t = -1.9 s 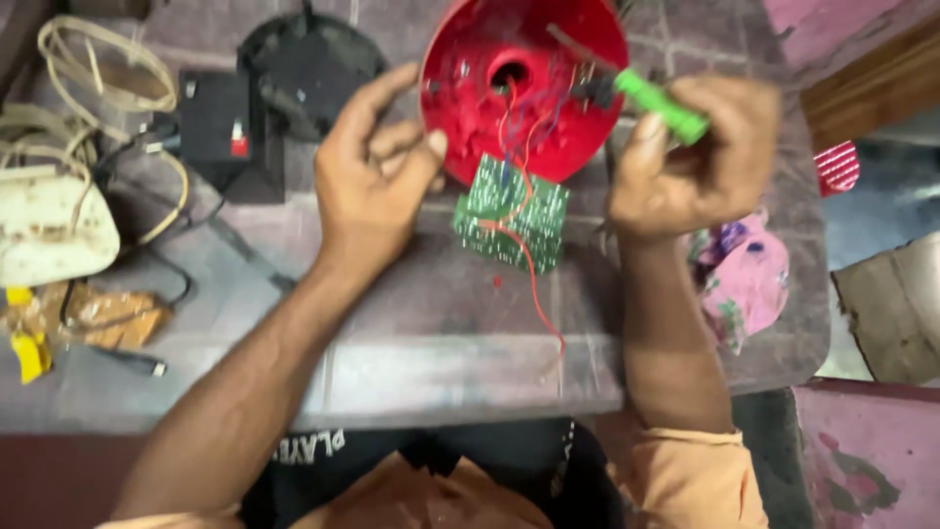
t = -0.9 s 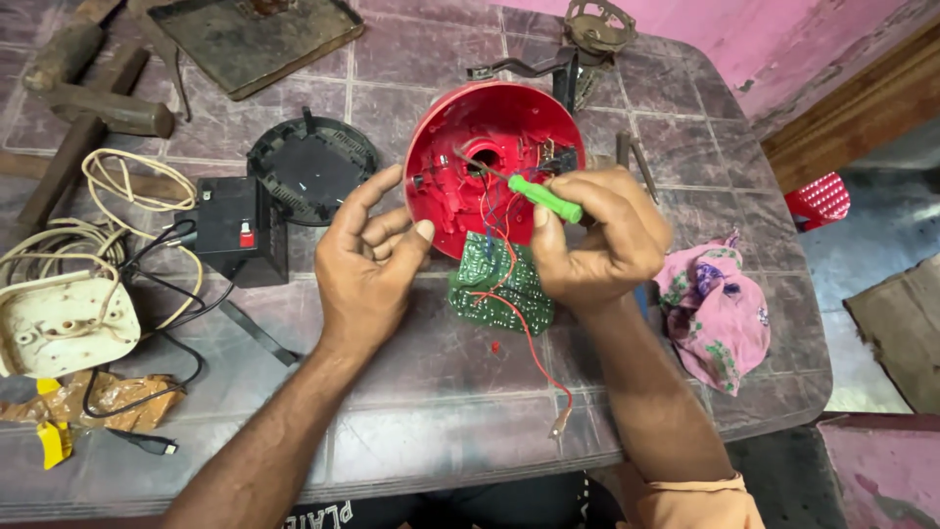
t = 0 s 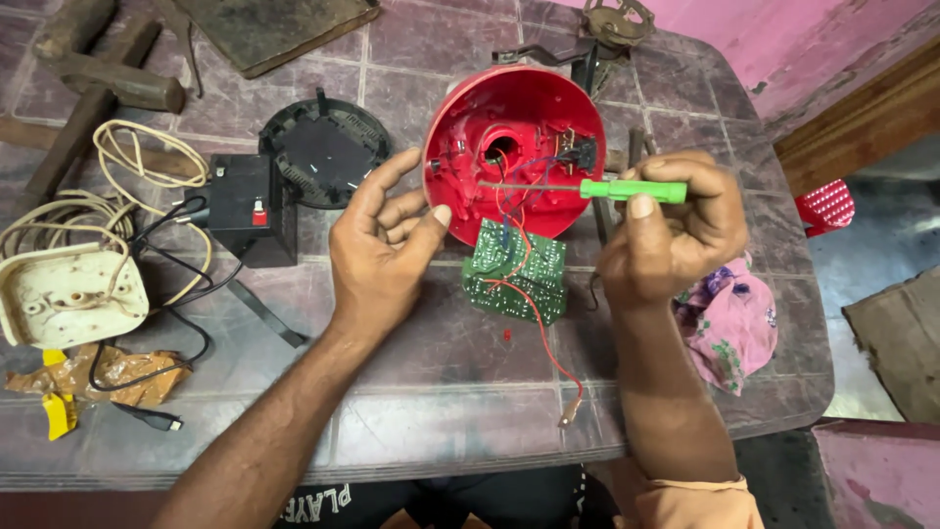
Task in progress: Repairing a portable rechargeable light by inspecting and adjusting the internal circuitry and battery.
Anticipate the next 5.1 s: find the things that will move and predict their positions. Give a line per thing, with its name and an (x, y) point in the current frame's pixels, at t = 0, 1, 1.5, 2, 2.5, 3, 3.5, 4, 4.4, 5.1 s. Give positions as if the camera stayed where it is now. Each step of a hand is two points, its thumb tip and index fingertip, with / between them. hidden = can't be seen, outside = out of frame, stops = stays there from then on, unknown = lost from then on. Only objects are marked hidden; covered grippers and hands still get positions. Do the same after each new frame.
green-handled screwdriver: (593, 190) (545, 172) (693, 189) (608, 167) (583, 158) (597, 157) (633, 168) (653, 171) (595, 168) (569, 153)
right hand: (643, 190)/(660, 174) (558, 202)/(576, 199) (723, 237)/(766, 216) (636, 175)/(659, 158) (608, 166)/(630, 153) (617, 179)/(646, 165) (656, 198)/(688, 186) (691, 189)/(718, 185) (602, 179)/(621, 164) (593, 164)/(609, 147)

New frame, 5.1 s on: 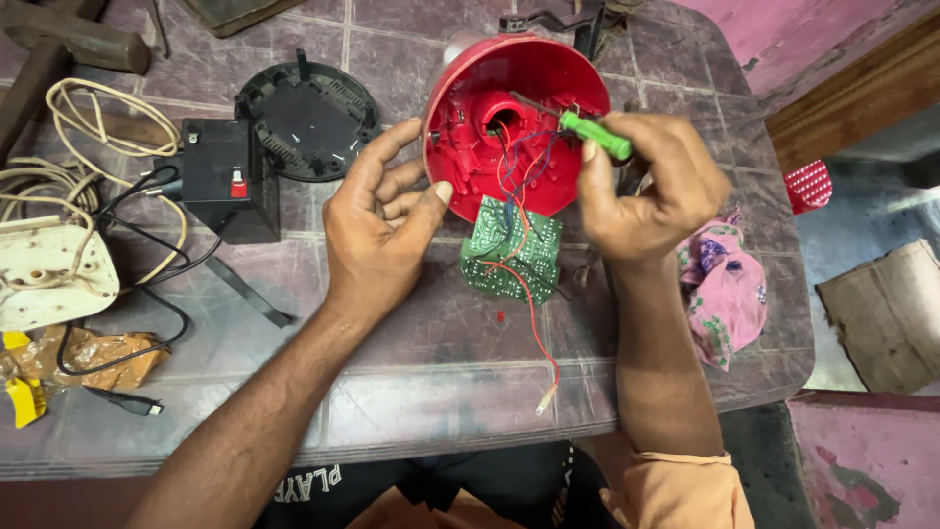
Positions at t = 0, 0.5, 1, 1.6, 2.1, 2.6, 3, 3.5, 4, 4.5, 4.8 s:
red lantern housing with wired circuit board: (515, 129) (515, 128) (515, 126) (487, 152) (491, 159) stops
green-handled screwdriver: (573, 123) (598, 111) (638, 125) (653, 132) (566, 171) (576, 166) stops
left hand: (443, 189)/(415, 122) (445, 192)/(415, 125) (443, 191)/(410, 125) (420, 202)/(414, 146) (470, 215)/(461, 193) (429, 222)/(417, 213) (364, 217)/(363, 223) (366, 220)/(377, 206) (378, 214)/(381, 209) (374, 214)/(390, 209) (383, 214)/(393, 213)
right hand: (597, 136)/(615, 117) (643, 128)/(662, 106) (684, 154)/(712, 134) (719, 134)/(719, 116) (622, 158)/(619, 138) (630, 149)/(628, 132) (635, 149)/(631, 139) (631, 151)/(630, 140) (631, 151)/(634, 136) stops

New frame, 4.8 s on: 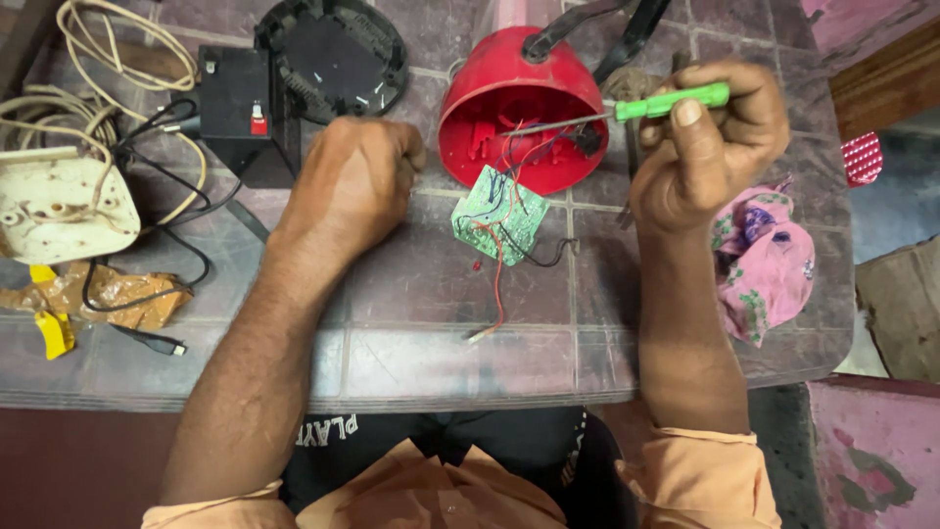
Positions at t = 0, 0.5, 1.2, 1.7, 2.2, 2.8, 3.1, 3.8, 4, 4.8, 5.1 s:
red lantern housing with wired circuit board: (523, 103) (523, 103) (523, 103) (515, 110) (533, 88) (557, 65) (561, 69) stops
green-handled screwdriver: (623, 110) (625, 114) (628, 111) (646, 148) (659, 85) (784, 88) (769, 88) (683, 60) (679, 63) (709, 81) (657, 62)
left hand: (404, 157)/(415, 157) (411, 156)/(411, 148) (425, 198)/(411, 168) (462, 186)/(432, 105) (452, 131)/(449, 107) (504, 153)/(465, 107) (507, 157)/(469, 108) (512, 161)/(473, 115) stops
right hand: (693, 102)/(697, 78) (696, 104)/(701, 82) (699, 99)/(704, 78) (694, 135)/(712, 113) (705, 93)/(725, 80) (825, 128)/(928, 102) (796, 135)/(898, 118) (699, 92)/(742, 71) (694, 94)/(738, 73) (742, 126)/(804, 105) (686, 99)/(720, 79)

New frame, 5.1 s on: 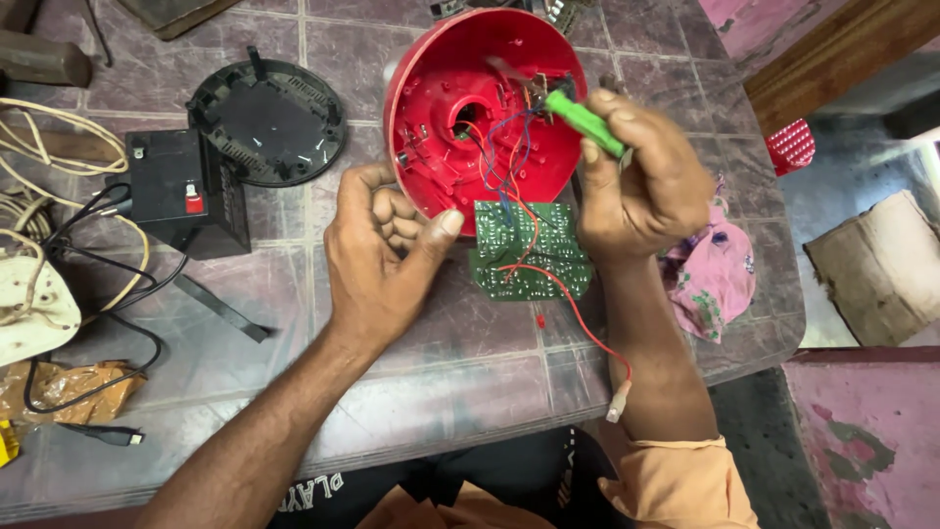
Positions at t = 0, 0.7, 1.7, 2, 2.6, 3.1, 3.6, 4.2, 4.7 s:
red lantern housing with wired circuit board: (485, 118) (481, 110) (477, 112) (476, 111) (480, 117) (481, 116) (480, 119) (484, 124) (463, 127)
green-handled screwdriver: (561, 104) (650, 145) (568, 108) (641, 141) (508, 155) (588, 100) (587, 129) (625, 145) (655, 174)
left hand: (449, 213)/(406, 175) (441, 208)/(401, 170) (439, 209)/(399, 171) (438, 208)/(398, 170) (437, 208)/(399, 168) (440, 209)/(400, 169) (441, 211)/(401, 174) (450, 217)/(403, 182) (408, 197)/(381, 150)
right hand: (594, 133)/(618, 114) (692, 180)/(755, 152) (610, 144)/(639, 125) (689, 180)/(740, 152) (545, 169)/(566, 144) (614, 125)/(636, 107) (644, 152)/(669, 123) (653, 182)/(687, 155) (715, 166)/(754, 126)

